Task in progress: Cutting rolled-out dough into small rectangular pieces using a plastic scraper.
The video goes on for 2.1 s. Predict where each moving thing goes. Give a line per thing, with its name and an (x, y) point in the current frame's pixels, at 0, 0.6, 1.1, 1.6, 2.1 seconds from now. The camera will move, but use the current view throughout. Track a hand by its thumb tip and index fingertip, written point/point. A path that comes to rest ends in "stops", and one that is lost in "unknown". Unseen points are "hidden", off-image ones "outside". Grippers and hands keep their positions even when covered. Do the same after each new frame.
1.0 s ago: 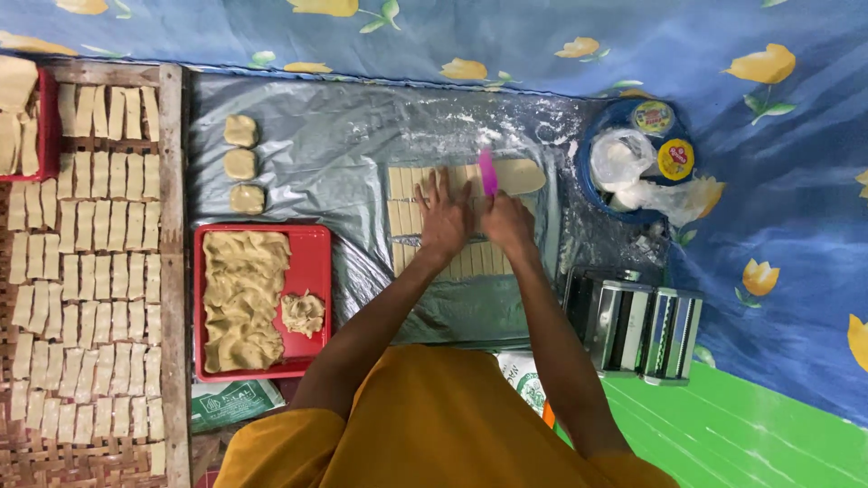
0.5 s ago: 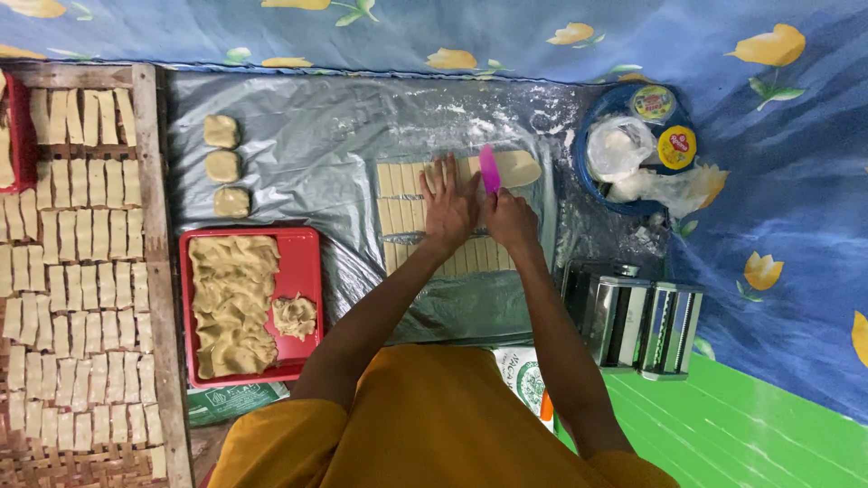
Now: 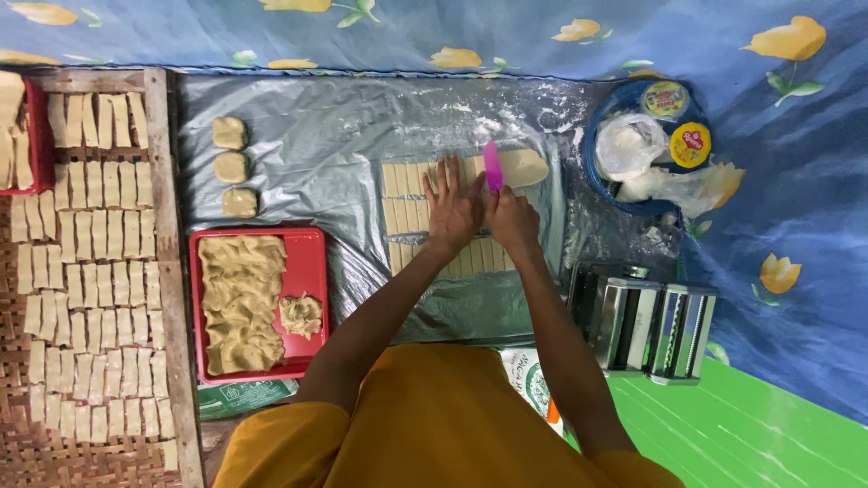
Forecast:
left hand: (481, 204)/(484, 174) (472, 206)/(469, 173) (455, 210)/(454, 181) (453, 213)/(450, 183) (468, 206)/(468, 181)

